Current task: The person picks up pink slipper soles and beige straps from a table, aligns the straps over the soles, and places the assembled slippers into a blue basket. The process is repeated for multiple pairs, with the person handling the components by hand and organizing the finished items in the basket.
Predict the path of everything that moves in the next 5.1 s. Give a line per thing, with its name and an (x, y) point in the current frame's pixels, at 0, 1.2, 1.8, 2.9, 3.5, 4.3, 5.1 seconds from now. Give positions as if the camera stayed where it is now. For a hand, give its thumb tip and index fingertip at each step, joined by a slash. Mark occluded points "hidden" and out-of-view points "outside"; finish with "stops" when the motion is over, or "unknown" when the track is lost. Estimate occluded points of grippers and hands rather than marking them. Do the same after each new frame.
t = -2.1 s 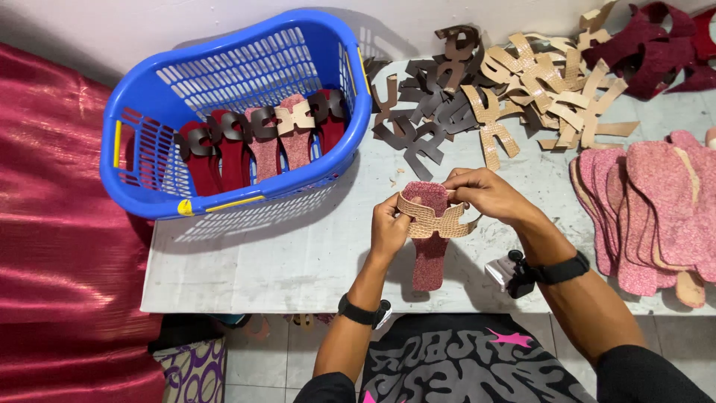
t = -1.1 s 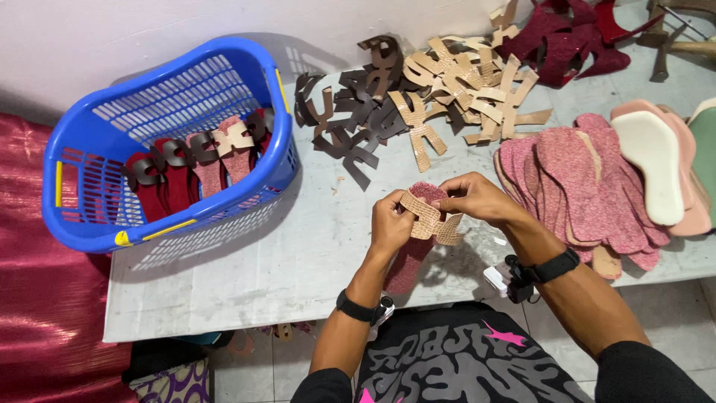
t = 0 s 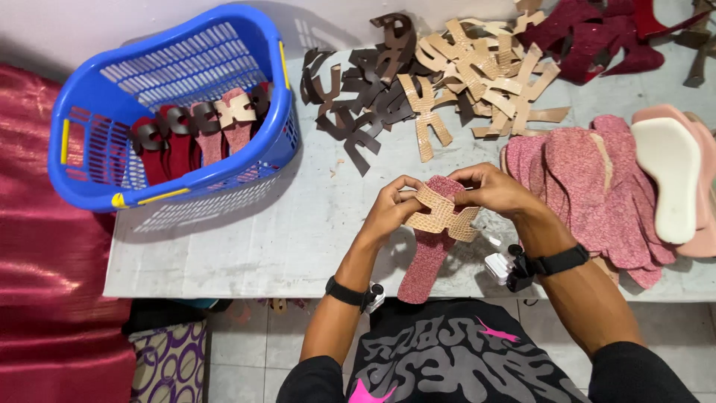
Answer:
pink speckled slipper sole: (431, 242) (427, 238) (380, 241) (332, 245) (324, 258) (326, 266) (342, 237)
beige textured H-shaped strap: (442, 215) (439, 203) (394, 205) (340, 217) (325, 233) (321, 243) (327, 220)
left hand: (422, 198)/(422, 187) (398, 213)/(399, 199) (360, 217)/(359, 210) (326, 224)/(334, 214) (288, 210)/(310, 215) (314, 224)/(328, 224) (321, 207)/(334, 204)
right hand: (449, 199)/(440, 192) (450, 186)/(439, 179) (402, 188)/(394, 182) (339, 198)/(336, 196) (322, 212)/(319, 209) (320, 218)/(330, 215) (335, 226)/(343, 202)

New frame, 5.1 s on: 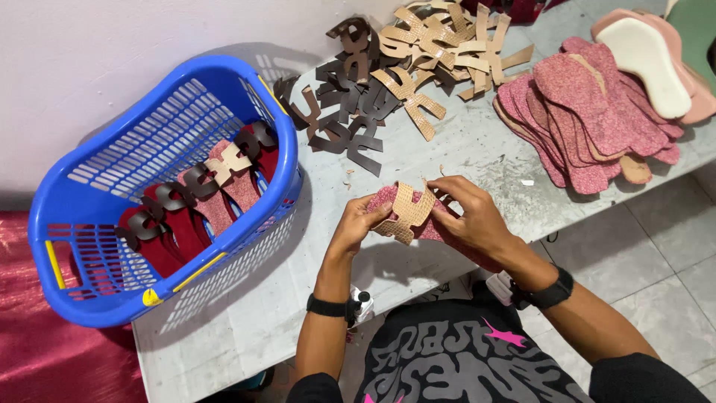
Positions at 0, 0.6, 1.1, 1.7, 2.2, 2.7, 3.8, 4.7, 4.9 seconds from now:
pink speckled slipper sole: (432, 223) (425, 242) (423, 243) (473, 223) (511, 200) (513, 180) (518, 163) (510, 164) (507, 170)
beige textured H-shaped strap: (407, 213) (401, 231) (400, 235) (448, 217) (482, 192) (487, 172) (489, 150) (476, 153) (477, 159)
left hand: (390, 206)/(396, 200) (383, 226)/(389, 219) (381, 231)/(386, 225) (434, 216)/(434, 210) (467, 187)/(467, 180) (479, 163)/(473, 168) (484, 132)/(480, 138) (464, 142)/(461, 141) (461, 144)/(460, 142)
right hand: (430, 210)/(428, 183) (419, 222)/(414, 209) (412, 224)/(408, 217) (458, 205)/(451, 205) (497, 186)/(488, 183) (495, 167)/(488, 168) (499, 146)/(485, 151) (492, 147)/(476, 150) (488, 154)/(478, 159)

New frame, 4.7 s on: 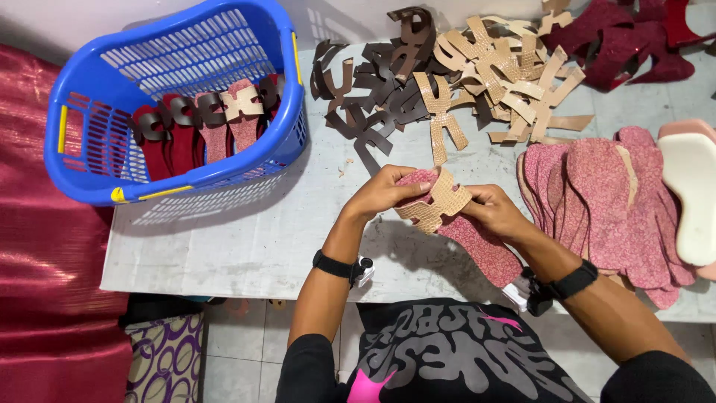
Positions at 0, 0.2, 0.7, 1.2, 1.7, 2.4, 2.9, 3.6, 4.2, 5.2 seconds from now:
pink speckled slipper sole: (462, 228) (458, 232) (459, 226) (451, 231) (456, 232) (456, 233) (452, 232) (453, 242) (458, 246) (470, 248)
beige textured H-shaped strap: (437, 203) (437, 208) (442, 212) (433, 214) (440, 209) (434, 210) (428, 210) (434, 219) (438, 222) (421, 216)
left hand: (427, 188)/(430, 184) (422, 188)/(427, 185) (433, 200)/(433, 194) (422, 207)/(423, 203) (419, 194)/(422, 195) (421, 198)/(425, 193) (420, 197)/(422, 194) (427, 205)/(427, 204) (423, 215)/(430, 204) (411, 210)/(425, 209)
right hand: (455, 204)/(442, 199) (452, 208)/(443, 207) (452, 208)/(441, 199) (441, 214)/(443, 213) (453, 208)/(448, 209) (447, 212)/(442, 216) (440, 206)/(428, 205) (442, 217)/(428, 207) (454, 226)/(445, 224) (452, 214)/(442, 219)

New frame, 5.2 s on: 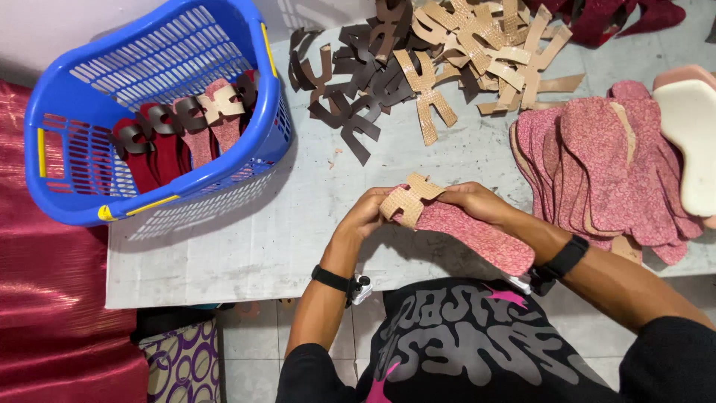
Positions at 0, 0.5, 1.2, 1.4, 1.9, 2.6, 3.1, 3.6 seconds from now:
pink speckled slipper sole: (462, 227) (455, 229) (450, 233) (443, 235) (408, 243) (333, 239) (306, 253) (273, 254)
beige textured H-shaped strap: (409, 200) (401, 204) (405, 212) (400, 216) (372, 216) (304, 216) (284, 234) (255, 234)
left hand: (399, 196)/(413, 194) (387, 195)/(400, 195) (390, 206)/(399, 199) (391, 207)/(397, 203) (357, 206)/(369, 199) (280, 211)/(297, 204) (259, 228)/(275, 221) (235, 224)/(246, 224)
right hand: (440, 195)/(431, 202) (430, 194)/(423, 205) (423, 200)/(415, 208) (418, 205)/(410, 213) (389, 210)/(381, 214) (323, 205)/(323, 213) (298, 223)/(304, 233) (272, 235)/(273, 224)

